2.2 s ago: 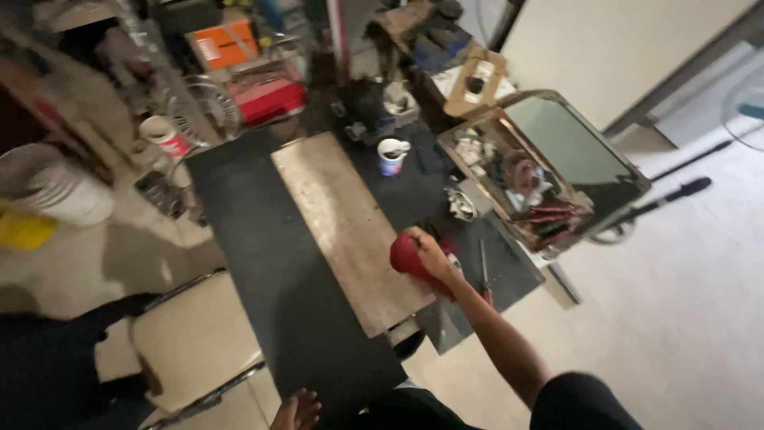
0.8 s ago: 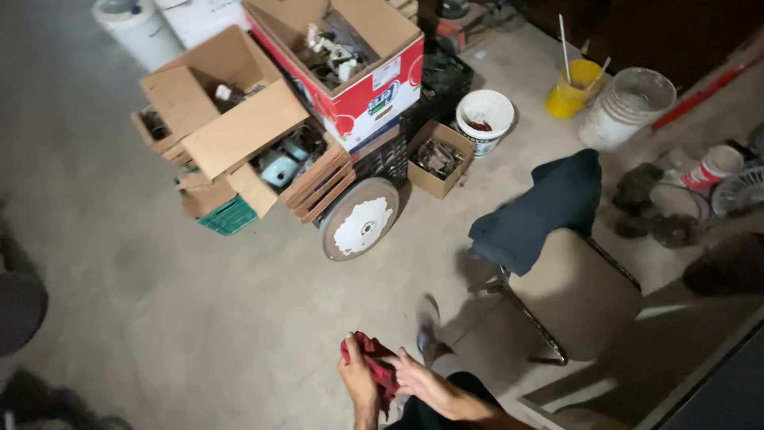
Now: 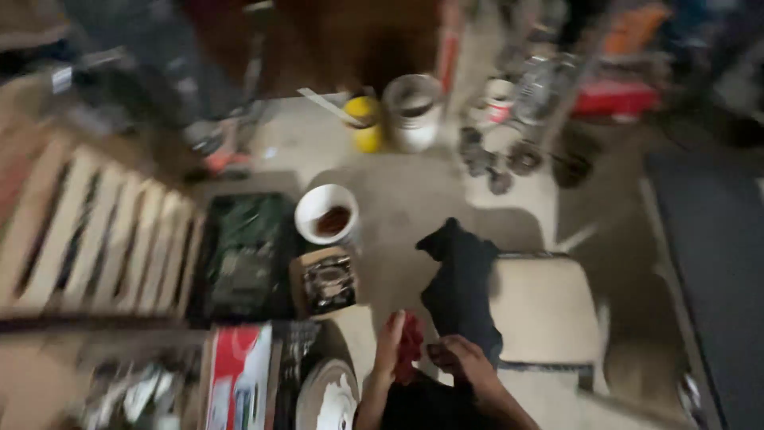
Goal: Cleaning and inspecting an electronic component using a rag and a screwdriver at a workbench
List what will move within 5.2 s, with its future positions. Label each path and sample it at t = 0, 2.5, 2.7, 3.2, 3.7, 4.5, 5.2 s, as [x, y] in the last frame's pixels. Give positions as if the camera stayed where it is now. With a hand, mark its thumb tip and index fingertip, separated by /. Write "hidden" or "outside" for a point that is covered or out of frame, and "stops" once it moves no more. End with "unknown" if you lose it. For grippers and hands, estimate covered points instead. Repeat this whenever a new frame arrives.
red rag: [408, 346] hidden hidden [456, 168] [453, 172] [486, 161] [479, 174]
metal motor stator with copper windings: hidden [502, 139] [502, 139] [502, 139] [502, 139] [502, 139] [493, 153]
right hand: [446, 339]/[437, 343] [471, 162]/[465, 169] [472, 161]/[465, 167] [476, 160]/[469, 167] [478, 157]/[471, 162] [491, 160]/[482, 161] [470, 195]/[472, 197]

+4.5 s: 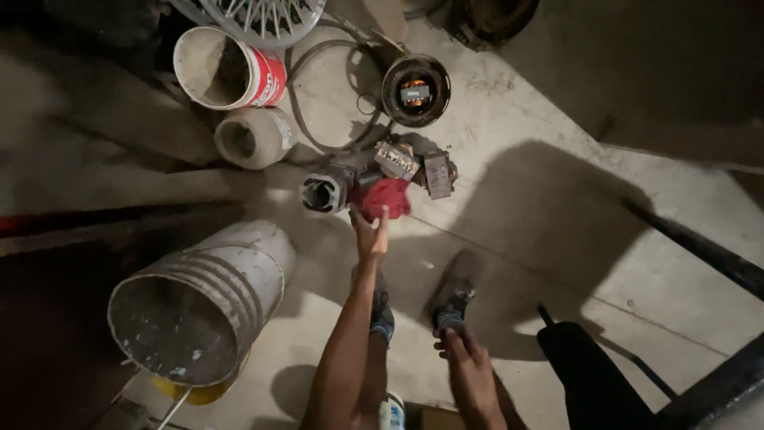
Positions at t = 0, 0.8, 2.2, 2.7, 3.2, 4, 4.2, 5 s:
right hand: [451, 329]/[436, 332] [476, 347]/[474, 328] unknown

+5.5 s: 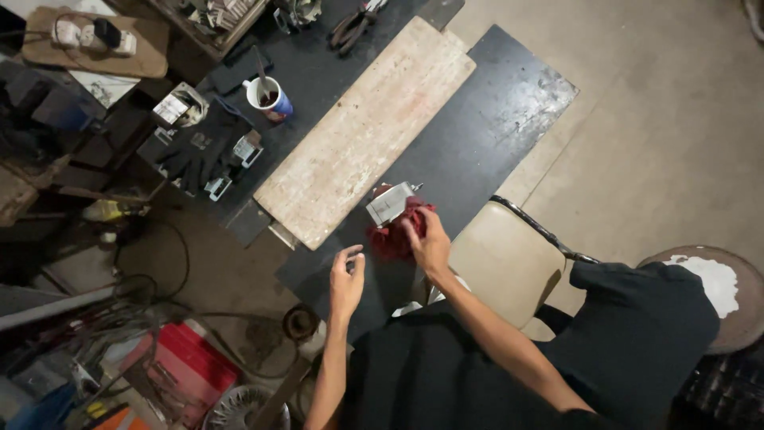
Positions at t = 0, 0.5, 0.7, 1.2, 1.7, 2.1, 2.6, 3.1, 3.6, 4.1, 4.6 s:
red rag: [398, 233] [395, 237] [409, 235] [392, 239] [401, 228] [400, 245] [387, 254] [359, 261] [346, 262] stops
left hand: [359, 257]/[361, 248] [351, 268]/[353, 261] [344, 267]/[344, 259] [383, 273]/[380, 268] [415, 292]/[411, 287] [416, 273]/[406, 271] [383, 252]/[364, 256] [340, 276]/[337, 274] [397, 229]/[394, 228] [387, 228]/[392, 233] [385, 231]/[389, 236]
right hand: [404, 221]/[417, 208] [408, 240]/[402, 228] [432, 233]/[433, 221] [403, 240]/[387, 228] [415, 203]/[410, 185] [417, 266]/[400, 260] [436, 245]/[427, 233] [431, 219]/[431, 220] [416, 220]/[416, 216] [407, 252]/[415, 254] [426, 249]/[429, 251]

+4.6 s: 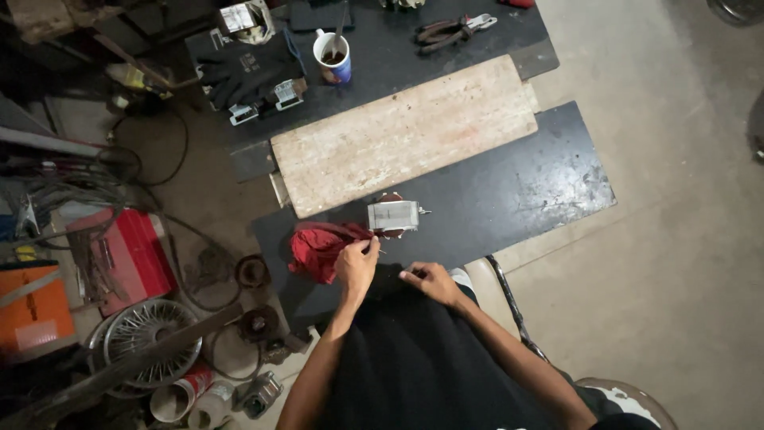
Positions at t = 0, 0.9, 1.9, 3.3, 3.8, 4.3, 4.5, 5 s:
red rag: [322, 248] [324, 246] [339, 267] [361, 231] [343, 228] [345, 199] [343, 200] [366, 202]
metal motor stator with copper windings: [393, 216] [393, 216] [368, 219] [391, 210] [388, 196] [391, 197] [400, 199] [404, 201]
left hand: [374, 239]/[374, 245] [358, 252]/[340, 229] [325, 255]/[332, 262] [349, 195]/[355, 200] [343, 211]/[332, 202] [338, 173]/[322, 166] [326, 182]/[318, 178] [367, 195]/[351, 186]
right hand: [401, 275]/[403, 278] [434, 240]/[433, 244] [408, 225]/[413, 226] [424, 220]/[427, 219] [423, 196]/[424, 197] [428, 197]/[431, 196] [434, 200]/[438, 196] [413, 229]/[416, 230]

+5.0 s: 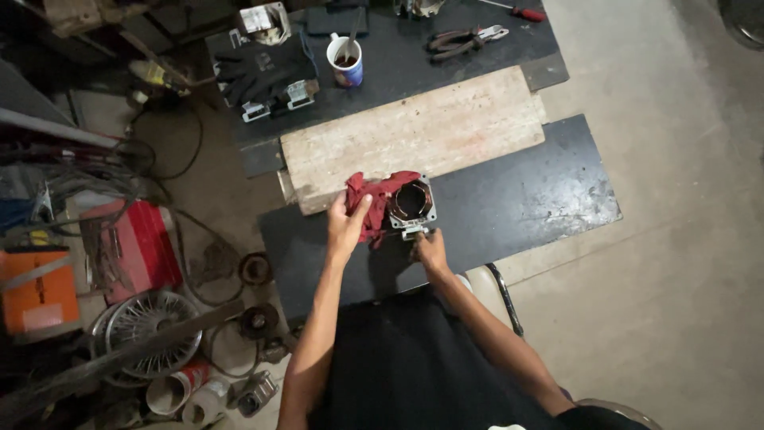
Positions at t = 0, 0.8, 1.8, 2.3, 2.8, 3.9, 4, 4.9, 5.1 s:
red rag: [372, 201] [356, 230] [405, 243] [377, 257] [358, 187] [363, 186] [363, 184] [386, 252] [354, 261]
left hand: [374, 193]/[359, 184] [352, 206]/[342, 205] [412, 270]/[413, 265] [357, 218]/[357, 220] [403, 183]/[393, 171] [394, 183]/[394, 176] [391, 183]/[392, 179] [393, 268]/[396, 262] [326, 249]/[324, 241]
right hand: [418, 232]/[421, 233] [456, 262]/[457, 263] [474, 252]/[470, 254] [457, 250]/[448, 258] [476, 250]/[465, 254] [470, 259]/[464, 267] [473, 260]/[466, 268] [461, 260]/[457, 266] [457, 260]/[454, 264]

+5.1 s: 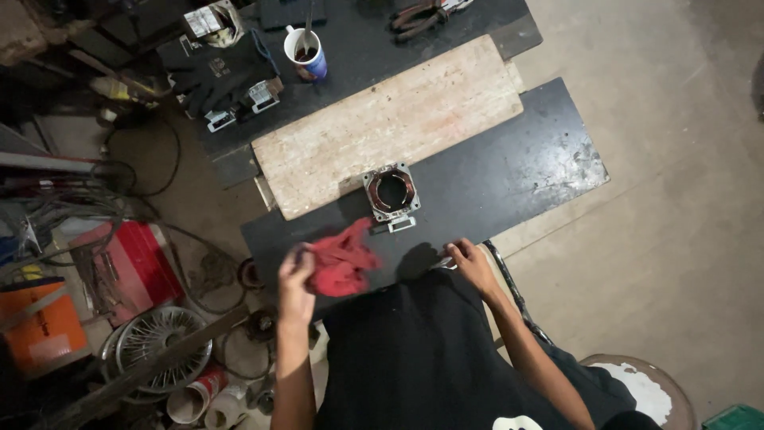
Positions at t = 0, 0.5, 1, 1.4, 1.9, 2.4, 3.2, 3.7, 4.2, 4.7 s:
red rag: [341, 260] [353, 227] [362, 231] [362, 230] [361, 230] [361, 229] [354, 263] [402, 250] [399, 233] [400, 214]
left hand: [312, 252]/[309, 244] [378, 217]/[374, 209] [349, 215]/[348, 210] [351, 216]/[350, 210] [342, 215]/[344, 209] [337, 218]/[338, 213] [352, 265]/[361, 248] [382, 263]/[381, 246] [365, 273]/[366, 261] [353, 264]/[354, 253]
right hand: [447, 246]/[445, 249] [405, 249]/[411, 228] [414, 206]/[417, 206] [398, 203]/[402, 203] [393, 207]/[396, 206] [400, 208]/[404, 206] [426, 246]/[426, 241] [415, 236]/[405, 236] [415, 213]/[412, 210] [414, 191]/[413, 200]

